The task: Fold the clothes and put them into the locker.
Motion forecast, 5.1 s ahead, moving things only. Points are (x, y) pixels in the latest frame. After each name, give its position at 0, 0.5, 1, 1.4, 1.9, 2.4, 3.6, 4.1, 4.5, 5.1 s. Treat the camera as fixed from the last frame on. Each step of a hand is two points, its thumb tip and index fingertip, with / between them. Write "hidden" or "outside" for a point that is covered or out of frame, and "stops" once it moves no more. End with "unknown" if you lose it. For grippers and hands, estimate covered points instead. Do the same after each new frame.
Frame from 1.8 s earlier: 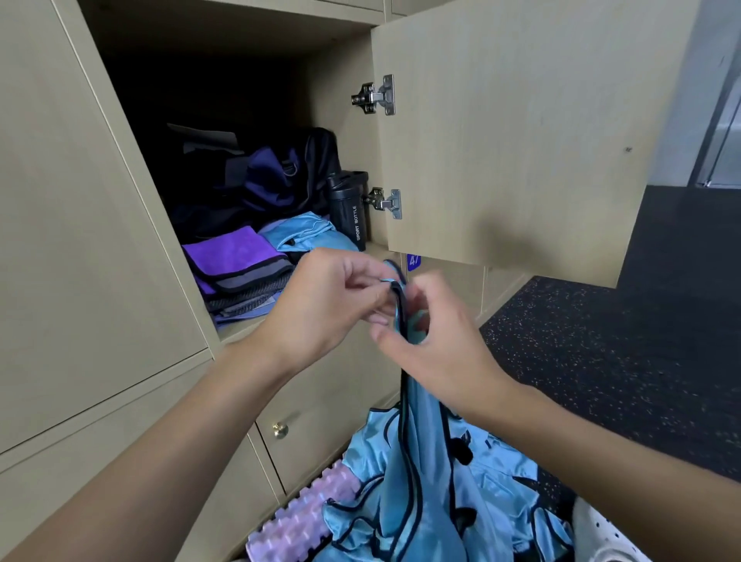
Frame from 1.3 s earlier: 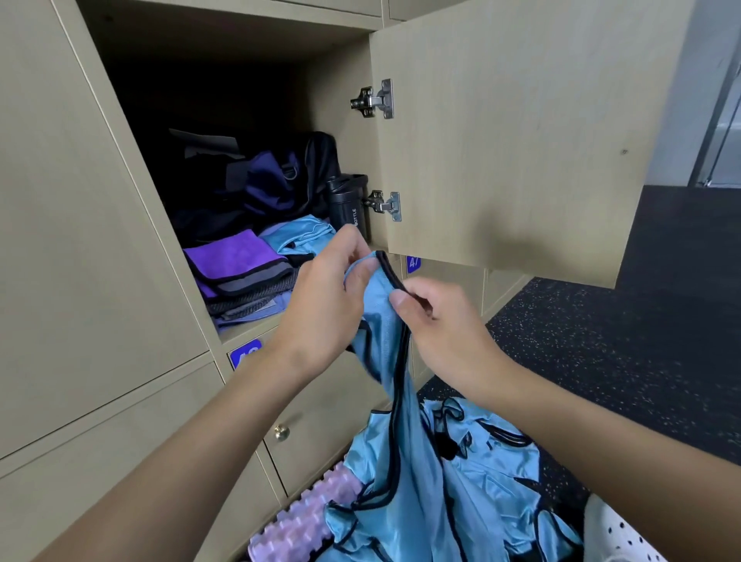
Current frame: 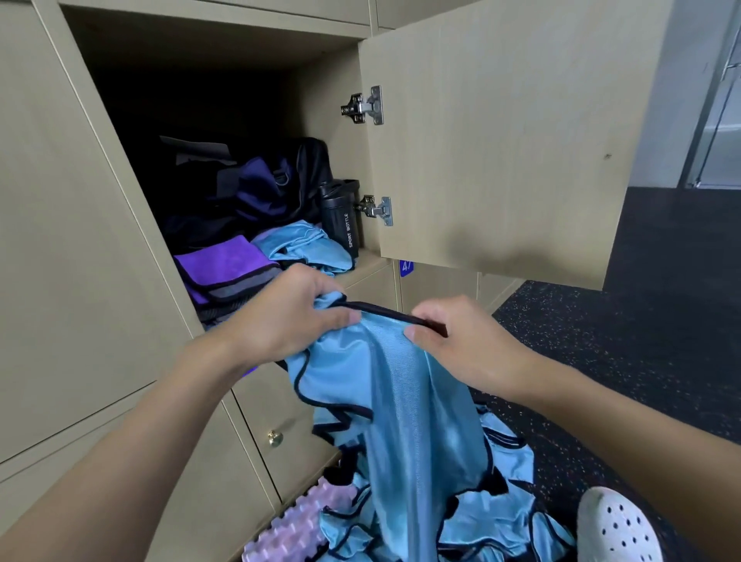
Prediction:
light blue sports bib with black trim: (399, 417) (409, 446) (410, 442) (357, 393) (375, 442) (385, 417) (406, 390) (420, 399) (408, 407) (406, 418)
left hand: (359, 313)/(327, 325) (407, 361)/(415, 345) (388, 345)/(377, 353) (321, 309)/(307, 315) (352, 293)/(367, 314) (391, 289)/(400, 271) (346, 258)/(342, 251) (396, 319)/(401, 315) (372, 295)/(375, 289) (391, 345)/(389, 326)
right hand: (406, 326)/(422, 346) (396, 342)/(396, 351) (408, 355)/(406, 358) (433, 334)/(429, 340) (428, 332)/(394, 327) (387, 322)/(385, 321) (407, 271)/(432, 267) (419, 232)/(437, 214) (405, 285)/(427, 231) (401, 305)/(428, 231)

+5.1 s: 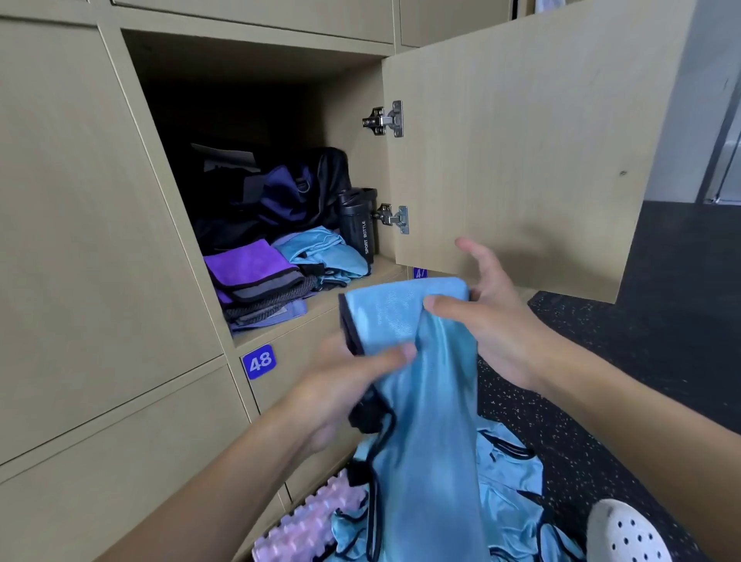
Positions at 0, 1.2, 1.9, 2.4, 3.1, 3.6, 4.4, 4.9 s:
light blue sports bib with black trim: (423, 417) (421, 405) (389, 382) (418, 413) (400, 373) (427, 382) (425, 421) (399, 422)
left hand: (410, 348)/(408, 329) (345, 307)/(364, 307) (338, 317)/(343, 320) (357, 310)/(374, 323) (344, 315)/(307, 273) (380, 361)/(354, 307) (405, 394)/(408, 377) (379, 390)/(381, 374)
right hand: (420, 310)/(448, 240) (426, 312)/(423, 296) (428, 315)/(430, 321) (421, 312)/(435, 270) (438, 312)/(468, 259) (446, 303)/(448, 254) (424, 320)/(424, 291) (421, 372)/(442, 366)

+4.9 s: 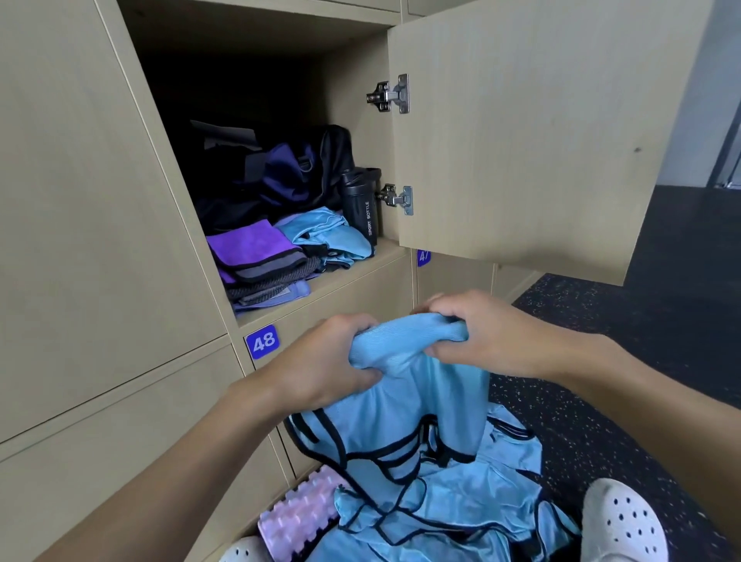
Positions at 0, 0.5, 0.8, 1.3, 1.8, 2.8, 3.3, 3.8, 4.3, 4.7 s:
light blue sports bib with black trim: (403, 400) (414, 372) (382, 334) (391, 310) (390, 271) (311, 220) (309, 222) (309, 224) (318, 223) (318, 223)
left hand: (383, 369)/(385, 352) (393, 371)/(393, 355) (363, 306)/(394, 299) (364, 294)/(361, 258) (381, 275)/(353, 241) (309, 226)/(291, 205) (313, 232)/(294, 210) (313, 236)/(295, 213) (316, 247)/(304, 230) (387, 397)/(381, 383)
right hand: (426, 351)/(447, 345) (432, 321)/(439, 314) (404, 354)/(393, 322) (405, 265)/(432, 215) (391, 250)/(402, 236) (324, 217)/(329, 207) (317, 229)/(324, 213) (319, 234)/(325, 213) (345, 260)/(350, 242) (422, 388)/(422, 373)

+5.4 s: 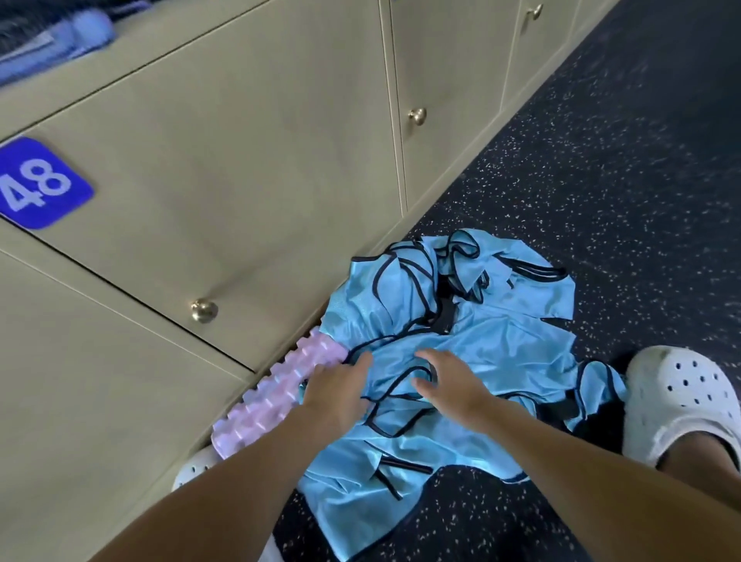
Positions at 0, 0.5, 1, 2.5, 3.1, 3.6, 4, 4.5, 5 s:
light blue sports bib with black trim: (446, 388) (415, 397) (419, 436) hidden hidden hidden hidden hidden hidden
left hand: (369, 395)/(364, 358) (338, 401)/(334, 409) (343, 286)/(345, 290) unknown
right hand: (413, 377)/(415, 351) (448, 350)/(448, 370) (444, 305)/(427, 286) unknown

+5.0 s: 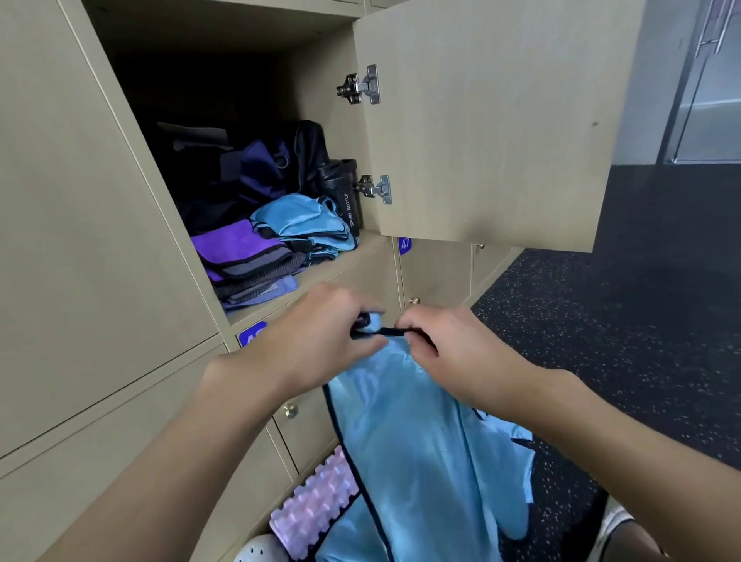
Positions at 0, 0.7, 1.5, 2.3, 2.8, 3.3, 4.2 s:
light blue sports bib with black trim: (417, 446) (437, 436) (387, 453) (390, 439) (387, 433) (398, 425) (416, 424)
left hand: (388, 335)/(374, 331) (415, 352)/(425, 308) (412, 363)/(412, 323) (400, 338)/(401, 327) (381, 305)/(378, 302) (378, 290)/(379, 301) (378, 286)/(379, 282)
right hand: (411, 328)/(402, 341) (418, 317)/(408, 337) (409, 358)/(418, 361) (416, 309)/(427, 320) (444, 327)/(397, 317) (398, 320)/(413, 328) (400, 305)/(400, 319)

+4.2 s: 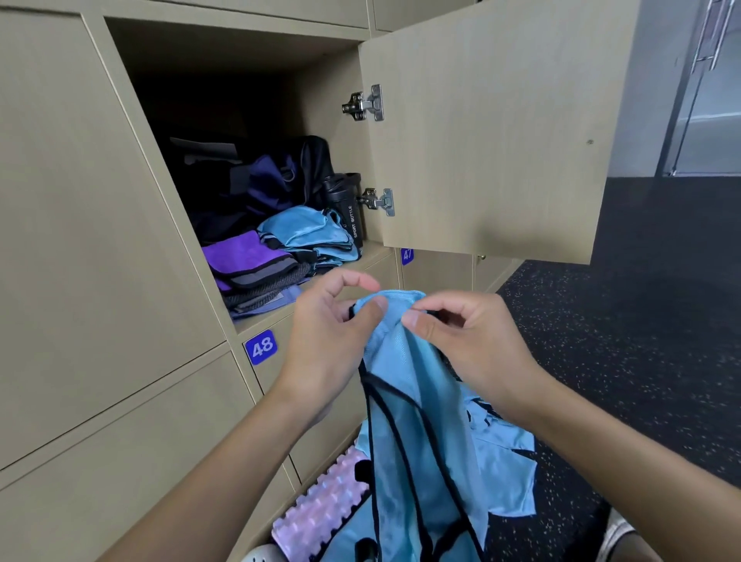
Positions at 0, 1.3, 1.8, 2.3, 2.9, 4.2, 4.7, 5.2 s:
light blue sports bib with black trim: (419, 429) (426, 410) (442, 402) (416, 383) (414, 395) (422, 410) (409, 384) (406, 406)
left hand: (383, 297)/(384, 293) (358, 280)/(337, 243) (401, 318)/(407, 299) (364, 271)/(382, 271) (380, 302)/(388, 296) (378, 321)/(379, 298) (358, 307)/(347, 285) (351, 291)/(344, 292)
right hand: (404, 315)/(404, 328) (417, 262)/(427, 233) (412, 256)/(420, 219) (408, 325)/(430, 244) (422, 335)/(435, 255) (460, 277)/(470, 258) (458, 284)/(458, 253) (451, 304)/(459, 312)

